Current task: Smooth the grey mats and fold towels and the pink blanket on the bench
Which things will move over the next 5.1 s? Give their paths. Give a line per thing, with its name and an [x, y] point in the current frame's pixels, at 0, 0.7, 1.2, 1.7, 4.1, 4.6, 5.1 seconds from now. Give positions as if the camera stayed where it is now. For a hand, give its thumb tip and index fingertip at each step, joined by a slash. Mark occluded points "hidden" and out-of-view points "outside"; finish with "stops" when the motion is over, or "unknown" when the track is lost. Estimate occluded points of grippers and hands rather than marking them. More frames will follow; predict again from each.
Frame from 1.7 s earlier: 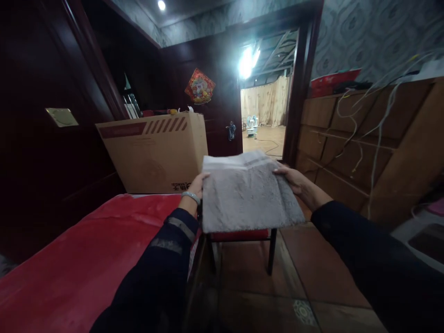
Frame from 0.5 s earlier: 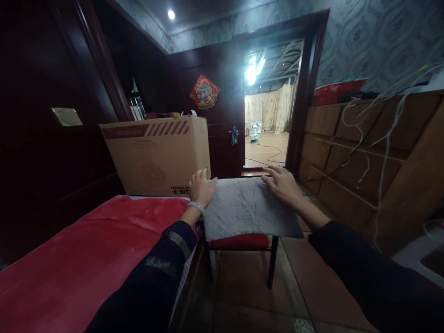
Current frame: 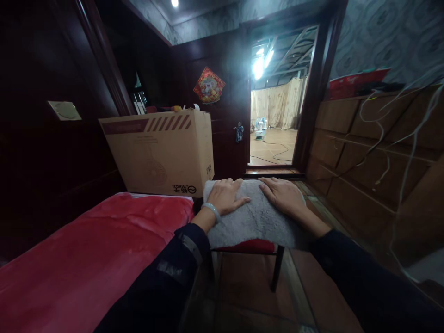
left hand: [250, 198]/[241, 181] [161, 300]/[163, 265] unknown

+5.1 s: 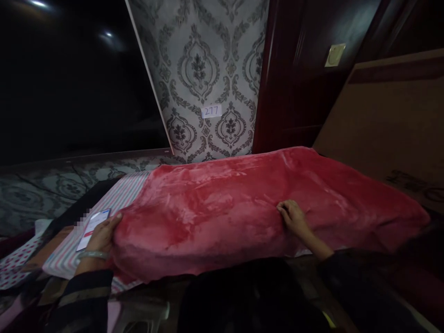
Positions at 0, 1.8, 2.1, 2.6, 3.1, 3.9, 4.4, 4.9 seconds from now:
pink fleece blanket: [246, 208] [241, 212] [240, 223] [249, 230] [256, 228] [271, 239] [259, 178] [250, 195]
left hand: [124, 215]/[126, 217] [138, 225]/[131, 226] [116, 218]/[112, 223] [109, 199]/[113, 198] [137, 242]/[141, 237] [91, 192]/[102, 190] [36, 100]/[42, 96] [68, 127]/[70, 122]
right hand: [279, 206]/[278, 211] [269, 205]/[265, 207] [273, 196]/[271, 198] [289, 179]/[290, 180] [287, 180]/[285, 180] [304, 161]/[297, 159] unknown

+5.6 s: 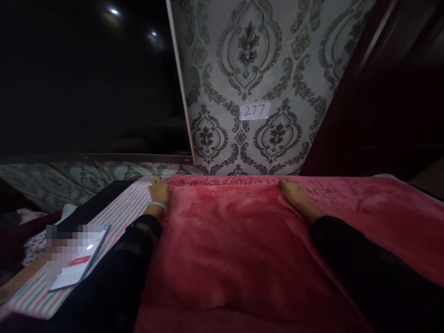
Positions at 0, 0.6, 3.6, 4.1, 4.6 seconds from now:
pink fleece blanket: [277, 245] [277, 241] [281, 216] [288, 226] [304, 227]
left hand: [168, 188]/[170, 183] [268, 203]/[275, 202] unknown
right hand: [281, 184]/[278, 186] [311, 204]/[303, 203] unknown

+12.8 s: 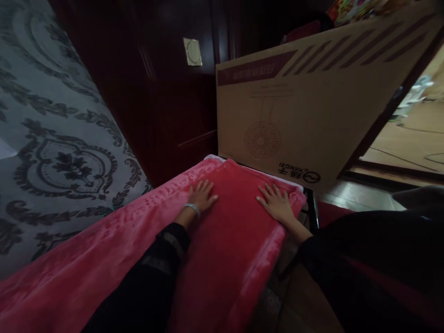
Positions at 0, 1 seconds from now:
pink fleece blanket: [187, 254] [203, 230]
left hand: [215, 195]/[211, 184] [201, 177]/[199, 179]
right hand: [257, 197]/[258, 187] [283, 187]/[286, 184]

